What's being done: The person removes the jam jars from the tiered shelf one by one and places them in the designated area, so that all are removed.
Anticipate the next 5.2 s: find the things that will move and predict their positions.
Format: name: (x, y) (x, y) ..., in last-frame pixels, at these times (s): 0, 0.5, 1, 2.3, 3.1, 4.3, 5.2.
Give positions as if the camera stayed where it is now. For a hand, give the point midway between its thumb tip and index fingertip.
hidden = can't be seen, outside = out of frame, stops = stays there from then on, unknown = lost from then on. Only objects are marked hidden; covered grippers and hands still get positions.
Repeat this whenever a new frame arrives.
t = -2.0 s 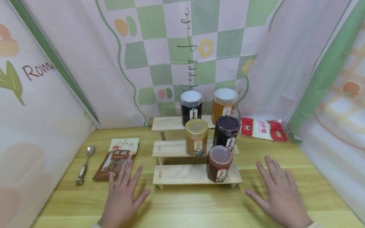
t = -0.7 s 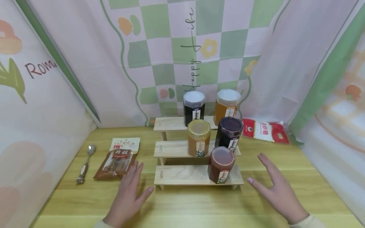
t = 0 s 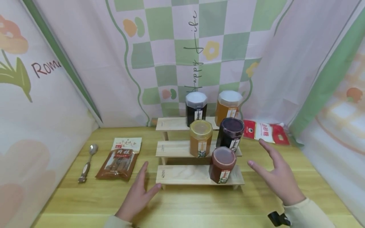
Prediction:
orange jam jar with white lid: (229, 107) (229, 107) (229, 107) (228, 107) (241, 106) (262, 118) (268, 126)
left hand: (161, 172) (168, 173) (172, 173) stops
right hand: (262, 148) (257, 136) (253, 119) (235, 98) (248, 98) (270, 107) (277, 117)

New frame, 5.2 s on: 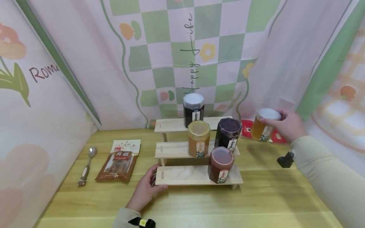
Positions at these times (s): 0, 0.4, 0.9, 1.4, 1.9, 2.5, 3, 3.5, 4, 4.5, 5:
orange jam jar with white lid: (265, 125) (265, 127) (264, 132) (267, 139) (266, 141) (265, 138) (266, 138) (264, 140) (261, 143) stops
right hand: (273, 116) (275, 119) (274, 125) (278, 130) (278, 133) (277, 130) (279, 129) (281, 125) (272, 115) (259, 106) (244, 102)

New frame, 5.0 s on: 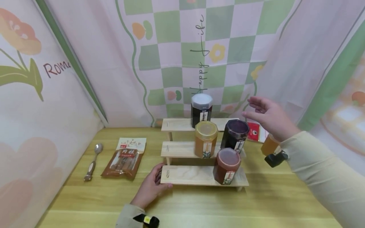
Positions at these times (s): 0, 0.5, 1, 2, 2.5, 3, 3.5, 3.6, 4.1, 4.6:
dark jam jar with white lid: (201, 110) (201, 110) (201, 110) (201, 111) (203, 111) (212, 110) (221, 108) (223, 107) (233, 105) (243, 106)
right hand: (253, 104) (240, 98) (225, 98) (205, 101) (207, 101) (215, 100) (227, 95) (228, 95) (240, 92) (249, 93)

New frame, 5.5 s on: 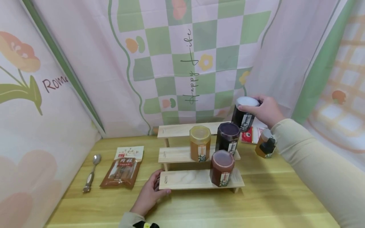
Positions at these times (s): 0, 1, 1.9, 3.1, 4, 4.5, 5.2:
dark jam jar with white lid: (245, 114) (252, 123) (252, 135) (247, 146) (246, 142) (247, 142) (242, 140)
right hand: (250, 103) (257, 114) (259, 126) (254, 137) (256, 137) (258, 135) (261, 131)

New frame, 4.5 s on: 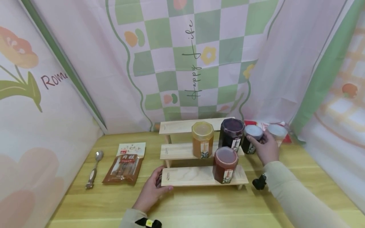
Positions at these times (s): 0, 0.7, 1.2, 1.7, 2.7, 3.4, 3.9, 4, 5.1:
dark purple jam jar: (231, 134) (231, 134) (231, 134) (233, 134) (249, 141) (258, 144) (269, 144) (272, 145) (274, 154)
right hand: (262, 132) (266, 127) (249, 128) (240, 126) (255, 132) (266, 135) (279, 135) (282, 136) (285, 145)

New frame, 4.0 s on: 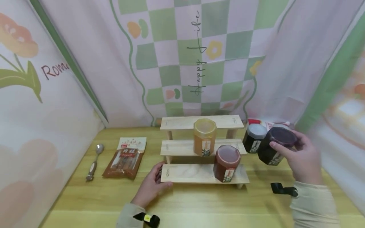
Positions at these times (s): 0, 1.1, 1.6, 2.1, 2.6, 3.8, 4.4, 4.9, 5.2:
dark purple jam jar: (277, 146) (278, 155) (280, 156) (284, 155) (290, 153) stops
right hand: (288, 137) (290, 147) (293, 147) (295, 147) (306, 142) (235, 129) (213, 129) stops

